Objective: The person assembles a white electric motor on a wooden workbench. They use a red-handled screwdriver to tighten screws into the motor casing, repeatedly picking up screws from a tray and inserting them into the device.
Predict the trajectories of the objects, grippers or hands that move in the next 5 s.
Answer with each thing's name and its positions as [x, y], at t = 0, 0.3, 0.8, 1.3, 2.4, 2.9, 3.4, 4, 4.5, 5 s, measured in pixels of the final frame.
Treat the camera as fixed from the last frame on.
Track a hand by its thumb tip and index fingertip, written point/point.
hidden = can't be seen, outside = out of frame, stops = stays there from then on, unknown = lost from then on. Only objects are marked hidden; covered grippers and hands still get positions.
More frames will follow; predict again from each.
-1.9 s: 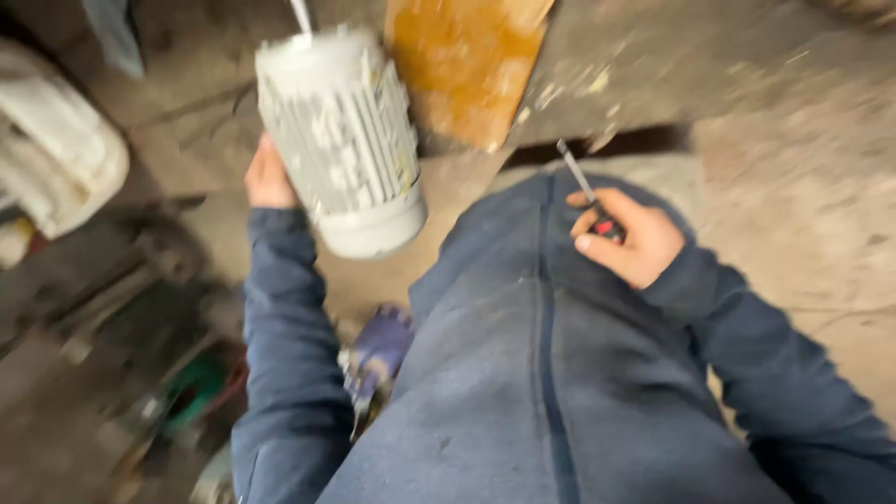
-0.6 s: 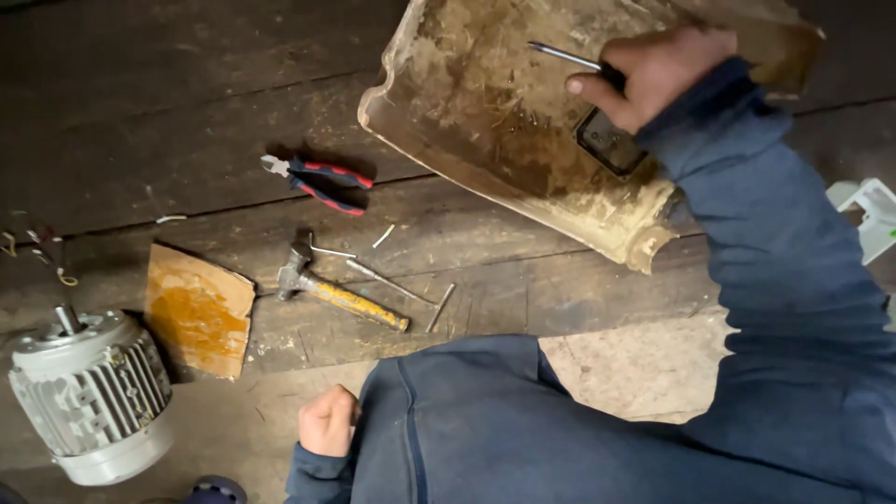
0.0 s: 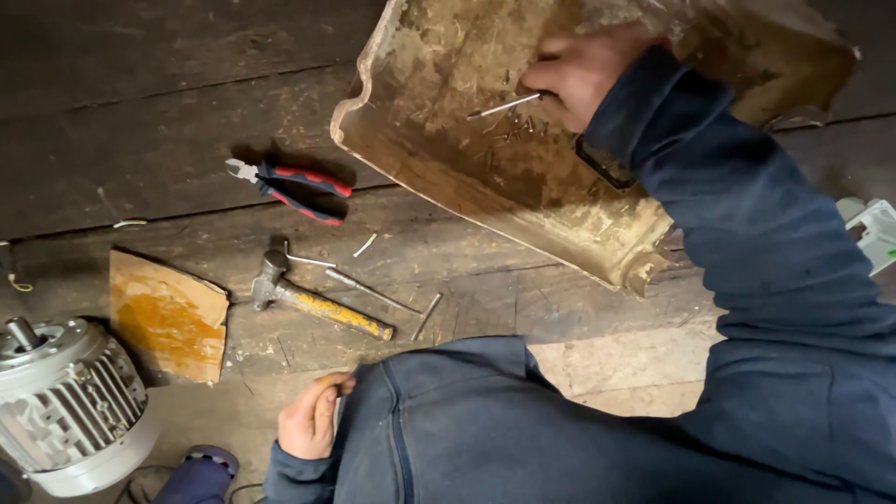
red-handled screwdriver: [532, 97] [537, 86] [578, 95] [613, 57] [660, 12] [459, 402] [419, 416] [416, 414] [406, 389] [550, 99]
black-rimmed square lid: [605, 162] [605, 162] [605, 162] [619, 110] [607, 4] stops
left hand: [330, 387]/[343, 375] [332, 385]/[336, 380] [332, 377]/[328, 394] [338, 366]/[340, 366] [329, 366]/[331, 361] [306, 397]/[305, 396] [383, 480]/[364, 452] [396, 451]/[367, 459] [386, 395]/[370, 430] [383, 359]/[388, 348]
right hand: [534, 109]/[536, 85] [541, 96]/[543, 72] [569, 110]/[577, 63] [638, 70]/[627, 28] [635, 37]/outside [460, 449]/[472, 420] [431, 471]/[446, 445] [428, 472]/[442, 442] [393, 438]/[404, 419] [566, 117]/[560, 87]

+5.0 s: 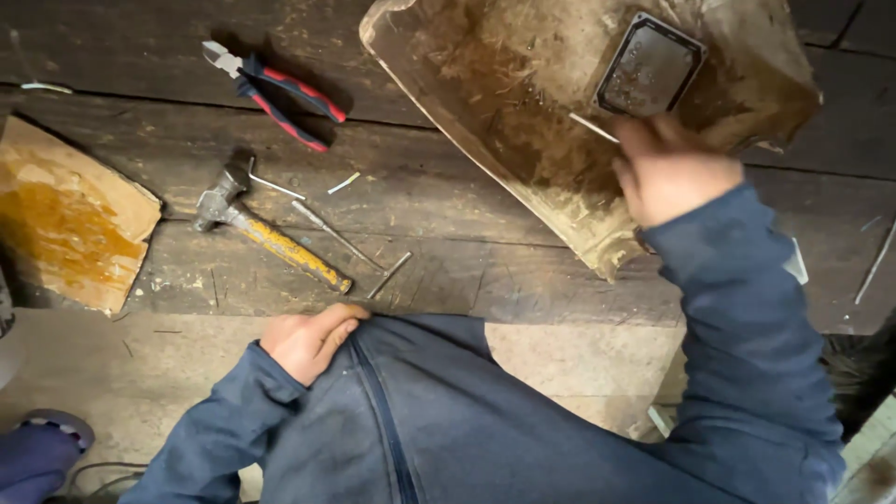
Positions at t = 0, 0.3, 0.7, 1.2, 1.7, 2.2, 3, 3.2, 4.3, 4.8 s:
red-handled screwdriver: [613, 139] [583, 124] [548, 92] [577, 126] [389, 318] [346, 339] [356, 319] [370, 276] [360, 281] [349, 269]
white electric motor: [6, 322] [6, 322] [6, 322] [6, 322] [6, 322] [6, 322] [6, 322] [6, 322] [272, 256] [273, 252]
small silver screw: hidden hidden hidden hidden hidden hidden [335, 284] [342, 243] [331, 249] [332, 243]
left hand: [355, 328]/[360, 318] [361, 329]/[366, 320] [363, 330]/[365, 318] [355, 329]/[360, 322] [357, 324]/[374, 317] [323, 322]/[339, 320] [300, 351]/[292, 313] [296, 340]/[289, 295] [290, 306]/[293, 272] [286, 305]/[294, 273]
right hand: [622, 160]/[626, 132] [598, 141]/[594, 116] [549, 101]/[564, 88] [549, 141]/[571, 129] [370, 326]/[367, 314] [325, 338]/[319, 329] [326, 313]/[328, 306] [345, 275]/[349, 262] [332, 284]/[343, 276] [328, 275]/[348, 277]

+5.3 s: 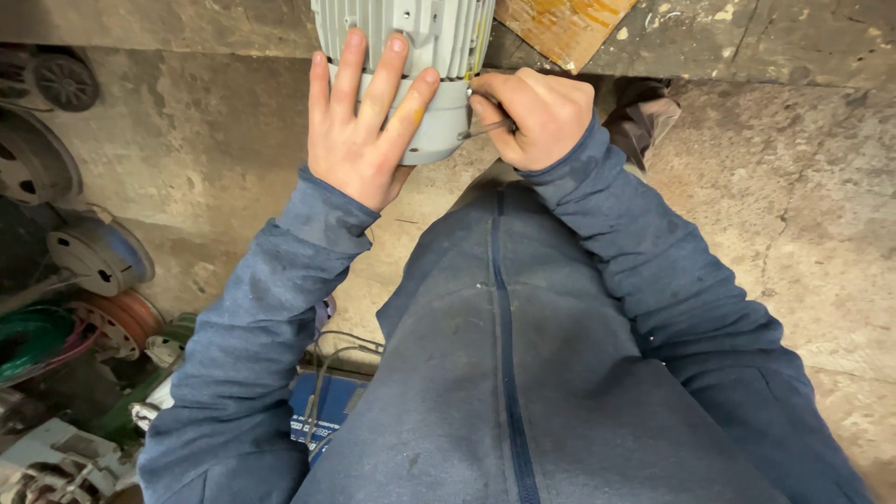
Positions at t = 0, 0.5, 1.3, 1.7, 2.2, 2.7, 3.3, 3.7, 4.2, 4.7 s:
red-handled screwdriver: [505, 125] [506, 127] [498, 128] [522, 200] [541, 138] [544, 135] [537, 139] [527, 139] [538, 125] [541, 118]
white electric motor: [402, 56] [405, 55] [420, 65] [380, 46] [380, 46] [380, 46] [380, 46] [393, 40] [393, 37] [398, 43]
small silver screw: [469, 91] [472, 92] [476, 95] [438, 78] stops
left hand: [415, 137]/[426, 76] [417, 136]/[427, 75] [404, 133]/[435, 79] [485, 206]/[484, 136] [487, 103]/[516, 93] [481, 101]/[510, 90] [475, 148]/[495, 127] [297, 39]/outside [305, 38]/outside [314, 41]/outside
right hand: [473, 96]/[479, 83] [467, 101]/[486, 88] [472, 100]/[485, 98] [490, 218]/[488, 195] [571, 186]/[572, 137] [574, 177]/[576, 132] [579, 173]/[587, 140] [577, 175]/[581, 137] [580, 159]/[607, 99] [571, 158]/[599, 109]

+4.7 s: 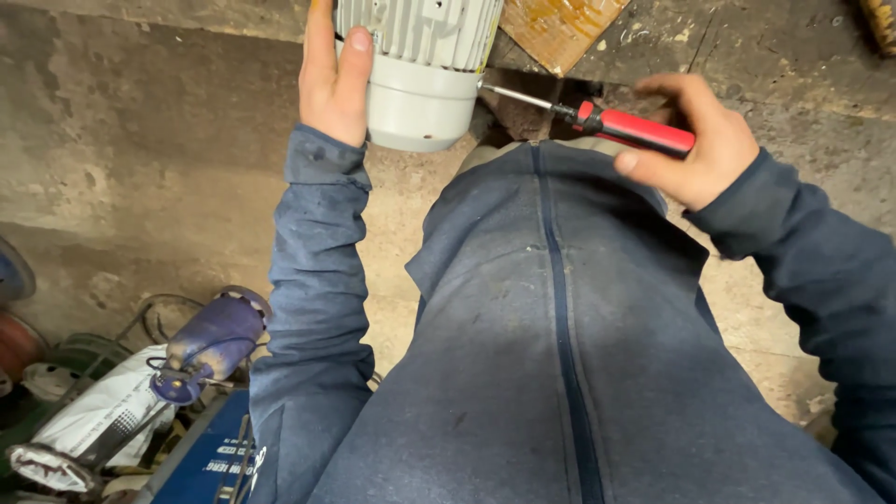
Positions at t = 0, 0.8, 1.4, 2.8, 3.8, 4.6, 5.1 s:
red-handled screwdriver: [591, 118] [567, 108] [567, 109] [589, 96] [576, 100] [576, 106] [587, 114]
left hand: [359, 36]/outside [354, 41]/outside [362, 41]/[340, 22] [350, 48]/[333, 33] [355, 48]/[336, 32] [358, 52]/[341, 38] [360, 56]/[336, 31]
right hand: [624, 153]/[646, 108] [606, 124]/[593, 94] [589, 122]/[578, 83] [694, 90]/[642, 52] [609, 118]/[589, 107] [619, 117]/[584, 104] [614, 138]/[595, 109]

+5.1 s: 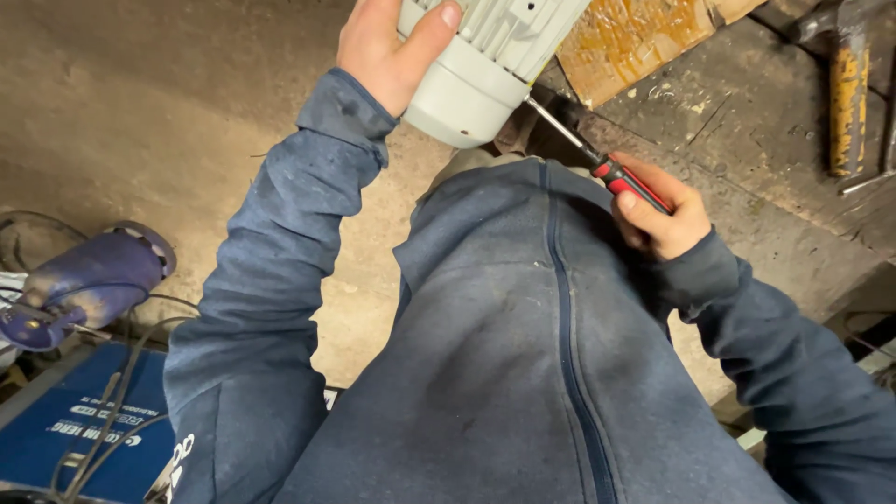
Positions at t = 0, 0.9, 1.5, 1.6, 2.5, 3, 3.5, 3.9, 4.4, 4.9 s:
red-handled screwdriver: [608, 171] [605, 175] [618, 169] [617, 168] [599, 190] [606, 194] [603, 194] [592, 178] [593, 191] [580, 180]
white electric motor: [486, 48] [487, 52] [497, 57] [491, 57] [487, 65] stops
left hand: [451, 17]/outside [453, 13]/outside [462, 20]/outside [461, 20]/outside [459, 35]/outside [455, 47]/outside stops
right hand: [625, 200]/[613, 170] [626, 199]/[617, 169] [627, 205]/[635, 177] [626, 202]/[631, 169] [617, 201]/[597, 189] [607, 204]/[619, 187] [602, 200]/[606, 183] [594, 203]/[595, 164] [597, 195]/[580, 182] [577, 205]/[577, 163]

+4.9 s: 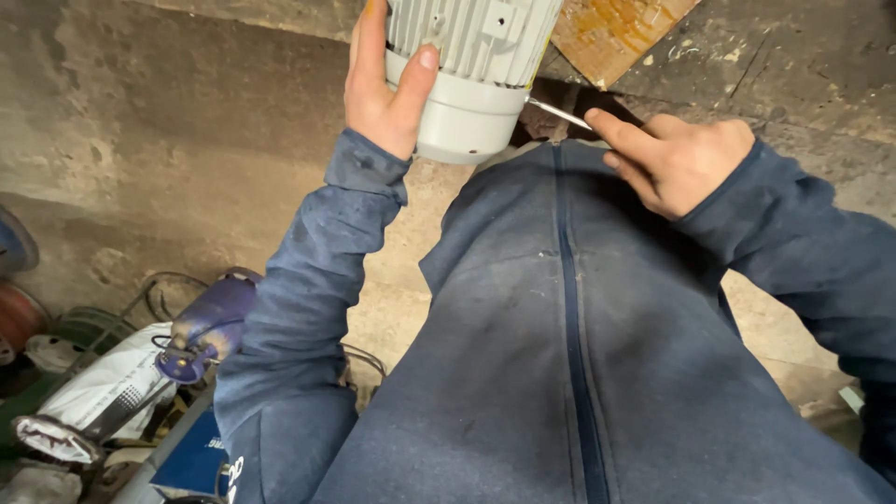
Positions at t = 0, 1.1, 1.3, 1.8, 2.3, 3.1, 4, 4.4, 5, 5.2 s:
red-handled screwdriver: [602, 132] [602, 132] [683, 136] [627, 145] [622, 140] [621, 134] [623, 120] [617, 128] [612, 111] [604, 107]
white electric motor: [466, 59] [461, 51] [459, 52] [453, 45] [454, 44] [448, 50] [453, 53] [452, 56] [445, 50] [446, 48]
left hand: [426, 54]/outside [417, 46]/outside [416, 47]/outside [405, 45]/outside [403, 42]/outside [402, 50]/outside [406, 49]/outside [408, 51]/outside [401, 38]/outside [403, 41]/outside
right hand: [607, 160]/[594, 115] [643, 146]/[640, 112] [722, 171]/[718, 118] [670, 176]/[659, 139] [659, 172]/[651, 136] [642, 162]/[650, 115] [636, 142]/[641, 102] [639, 120]/[627, 124] [610, 125]/[619, 87] [631, 120]/[613, 79]

